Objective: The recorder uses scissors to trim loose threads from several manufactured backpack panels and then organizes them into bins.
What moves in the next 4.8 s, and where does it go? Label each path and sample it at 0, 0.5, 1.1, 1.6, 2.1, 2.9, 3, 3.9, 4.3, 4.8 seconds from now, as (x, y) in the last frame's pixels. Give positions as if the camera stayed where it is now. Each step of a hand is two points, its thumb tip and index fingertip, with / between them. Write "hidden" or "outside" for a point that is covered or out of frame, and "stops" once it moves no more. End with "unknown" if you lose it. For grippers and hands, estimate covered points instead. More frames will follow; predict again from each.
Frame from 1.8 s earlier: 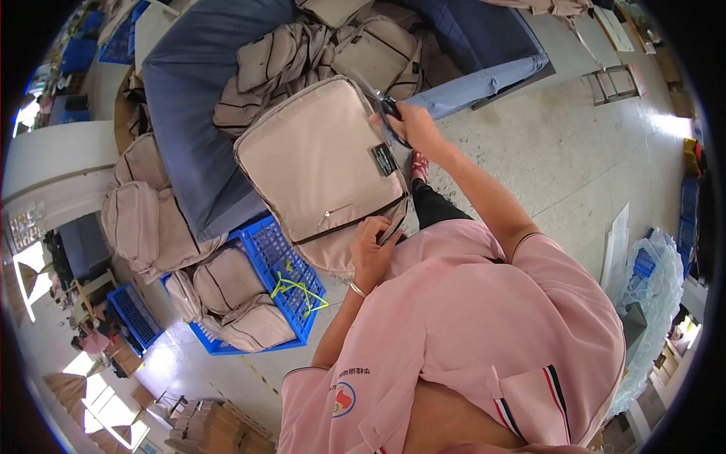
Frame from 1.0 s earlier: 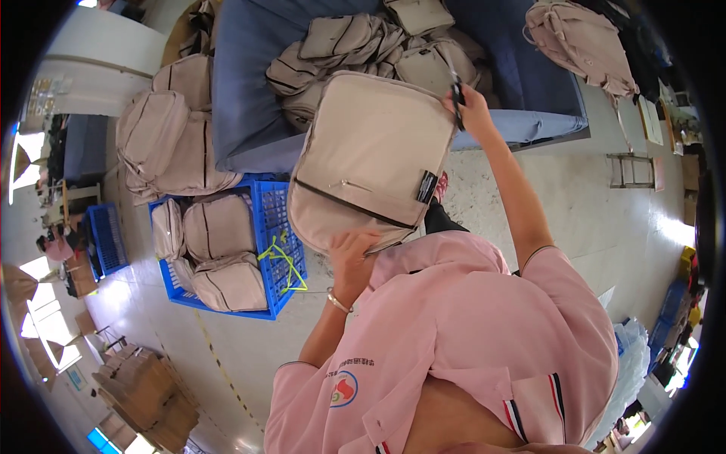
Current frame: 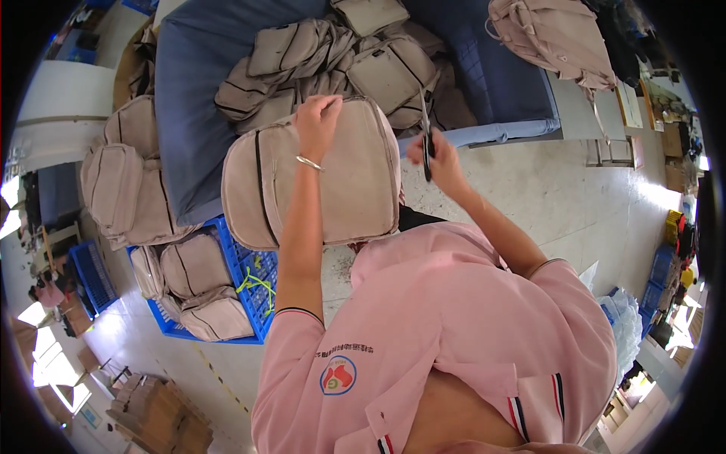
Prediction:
black-handled scissors: (427, 128) (376, 85) (388, 89) (421, 128) (411, 135) (405, 127) (399, 127) (375, 120) (379, 115) (379, 115)
left hand: (338, 102)/(337, 97) (355, 109)/(350, 111) (328, 125)/(328, 127) (344, 124)/(340, 128) (345, 128)/(343, 130) (343, 142)/(339, 137) (346, 143)/(341, 138) (310, 227)/(319, 217) (309, 223)/(319, 213) (310, 221)/(321, 210)
right hand: (411, 149)/(419, 148) (368, 110)/(373, 104) (379, 118)/(380, 110) (414, 142)/(429, 134) (408, 156)/(431, 137) (413, 152)/(430, 126) (408, 150)/(425, 124) (391, 142)/(406, 110) (392, 138)/(402, 103) (392, 126)/(403, 102)

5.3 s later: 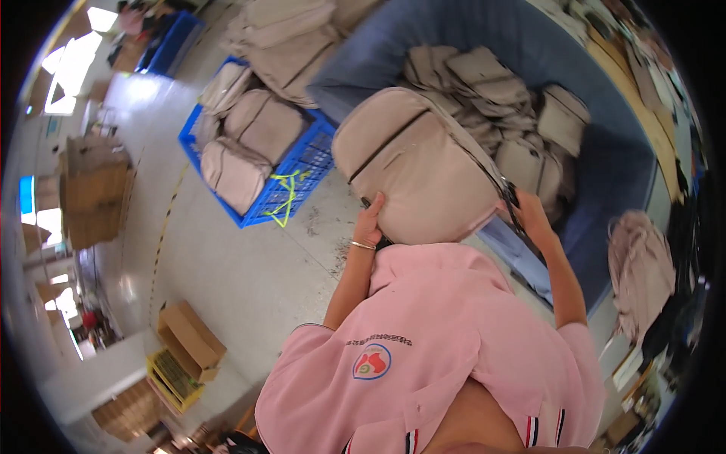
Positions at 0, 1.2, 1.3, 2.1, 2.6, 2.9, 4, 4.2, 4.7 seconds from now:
black-handled scissors: (507, 194) (403, 153) (403, 158) (493, 208) (556, 293) (543, 312) (555, 255) (555, 263) (545, 274)
beige zippered backpack panel: (415, 168) (188, 136) (191, 136) (196, 133) (196, 133) (196, 133) hidden hidden hidden
left hand: (379, 194)/(385, 192) (163, 158)/(162, 158) (209, 147)/(212, 145) (318, 302)/(411, 350) (499, 445)/(520, 452) outside (574, 203)/(572, 227) (525, 180)/(522, 186) (498, 163)/(490, 159)
right hand: (500, 202)/(512, 202) (392, 162)/(408, 165) (394, 170)/(410, 173) (478, 221)/(501, 227) (542, 309)/(555, 313) (529, 325)/(537, 332) (549, 258)/(555, 266) (547, 265)/(555, 272) (538, 273)/(547, 278)

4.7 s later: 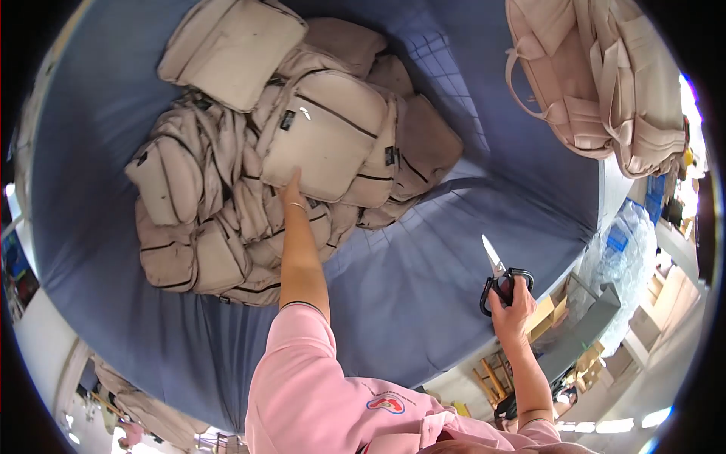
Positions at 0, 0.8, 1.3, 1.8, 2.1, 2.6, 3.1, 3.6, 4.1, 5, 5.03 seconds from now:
black-handled scissors: (500, 275) (521, 286) (483, 351) (476, 381) (470, 379) (469, 376) (472, 371) (473, 367) (475, 353) (469, 335) (463, 342)
beige zippered backpack panel: (323, 136) (392, 308) (428, 419) (447, 437) (447, 433) (448, 435) (445, 430) (445, 430) (435, 415) (381, 444) (376, 445)
left hand: (300, 167)/(293, 169) (298, 334)/(297, 307) (391, 426)/(387, 411) (400, 429)/(402, 416) (399, 427)/(402, 413) (403, 427)/(405, 413) (402, 420)/(405, 410) (403, 419)/(407, 410) (403, 420)/(406, 411) outside/(304, 445) outside/(293, 442)
right hand: (491, 291)/(508, 279) (498, 306)/(511, 295) (466, 363)/(472, 352) (466, 397)/(470, 376) (461, 397)/(469, 374) (459, 392)/(464, 376) (460, 388)/(468, 369) (461, 383)/(467, 368) (464, 366)/(465, 357) (461, 344)/(468, 336) (452, 352)/(459, 345)

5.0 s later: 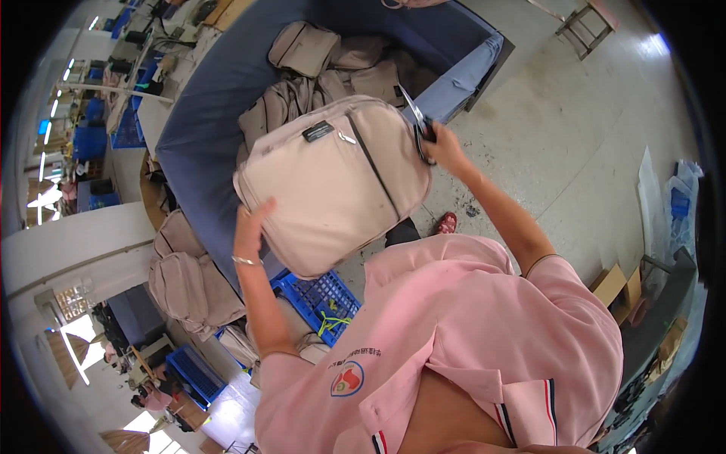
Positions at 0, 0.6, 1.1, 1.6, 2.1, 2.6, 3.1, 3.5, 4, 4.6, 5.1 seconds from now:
black-handled scissors: (422, 125) (407, 142) (373, 133) (403, 139) (386, 112) (384, 112) (382, 94) (400, 76) (410, 80) (404, 78) (410, 77)
beige zippered backpack panel: (335, 184) (342, 175) (341, 178) (346, 159) (356, 149) (355, 149) (355, 146) (352, 145) (354, 142) stops
left hand: (277, 200)/(273, 189) (274, 133)/(274, 135) (271, 135)/(275, 136) (299, 96)/(301, 102) (315, 84)/(315, 90) (317, 84)/(316, 91) (325, 82)/(326, 88) (344, 82)/(347, 81) (359, 81)/(356, 80) (369, 79)/(359, 87) (371, 78)/(362, 88)
right hand: (420, 140)/(425, 135) (402, 153)/(423, 145) (369, 148)/(396, 140) (393, 152)/(417, 151) (375, 126)/(402, 122) (373, 124)/(400, 124) (375, 111)/(403, 105) (389, 92)/(417, 86) (408, 98)/(430, 82) (405, 96)/(421, 77) (417, 91)/(428, 72)

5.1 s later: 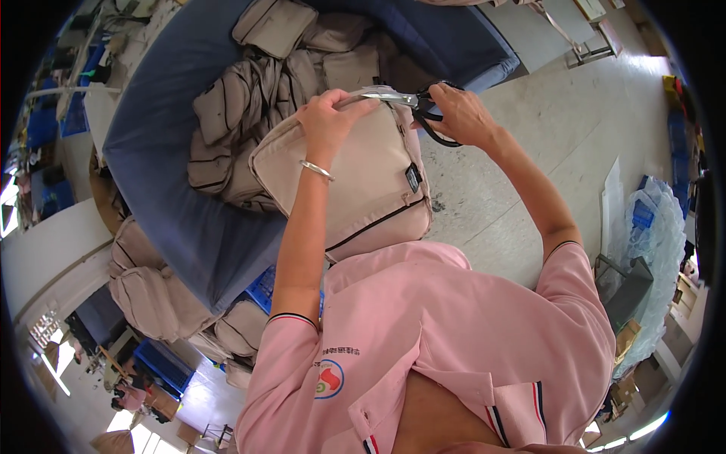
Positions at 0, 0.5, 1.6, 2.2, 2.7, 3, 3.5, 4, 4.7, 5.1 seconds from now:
black-handled scissors: (416, 102) (430, 99) (448, 122) (445, 159) (487, 149) (493, 154) (482, 167) (465, 201) (482, 184) (462, 147)
beige zippered backpack panel: (345, 174) (342, 174) (353, 174) (360, 166) (346, 143) (393, 181) (379, 183) (379, 180) (379, 184) (383, 175)
left hand: (374, 103)/(356, 109) (385, 110)/(362, 110) (418, 129)/(396, 124) (323, 97)/(325, 101) (231, 152)/(215, 125) (344, 272)/(335, 253) (387, 258)/(388, 247) (385, 260)/(382, 249) (386, 262)/(382, 252) (416, 243)/(410, 234)
right hand: (421, 120)/(439, 100) (437, 121)/(455, 96) (455, 146)/(480, 127) (428, 162)/(429, 167) (452, 166)/(463, 165) (476, 164)/(478, 158) (464, 174)/(468, 170) (458, 200)/(462, 211) (467, 189)/(465, 198) (450, 164)/(460, 160)

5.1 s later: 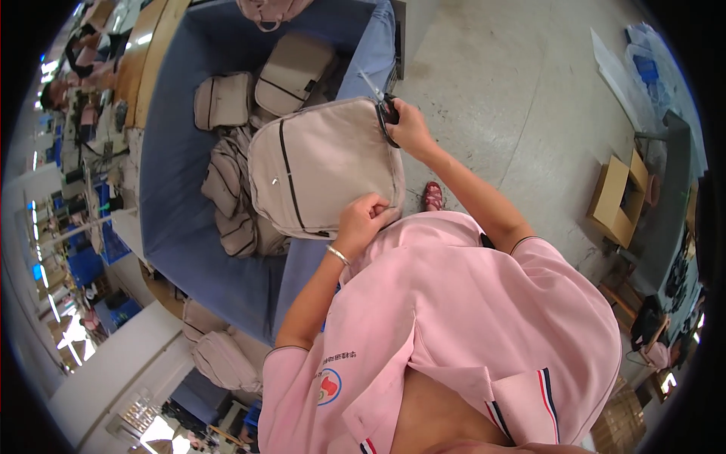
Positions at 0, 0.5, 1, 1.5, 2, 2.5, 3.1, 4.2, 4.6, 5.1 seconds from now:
black-handled scissors: (383, 104) (408, 145) (405, 141) (398, 96) (398, 121) (384, 98) (408, 125) (347, 121) (345, 120) (342, 115)
beige zippered backpack panel: (327, 168) (327, 163) (330, 173) (325, 152) (322, 160) (320, 160) (319, 161) (319, 178) stops
left hand: (389, 209)/(380, 205) (343, 145)/(346, 125) (379, 122)/(385, 119) (364, 96)/(364, 99) (361, 101)/(359, 105) (338, 73)/(339, 76) (296, 220)/(299, 220) (318, 221)/(296, 235) stops
right hand: (383, 125)/(391, 116) (389, 154)/(401, 153) (387, 153)/(396, 149) (370, 112)/(386, 109) (381, 133)/(393, 138) (361, 111)/(372, 108) (392, 137)/(398, 133) (347, 141)/(366, 113) (345, 139)/(366, 116) (344, 131)/(362, 115)

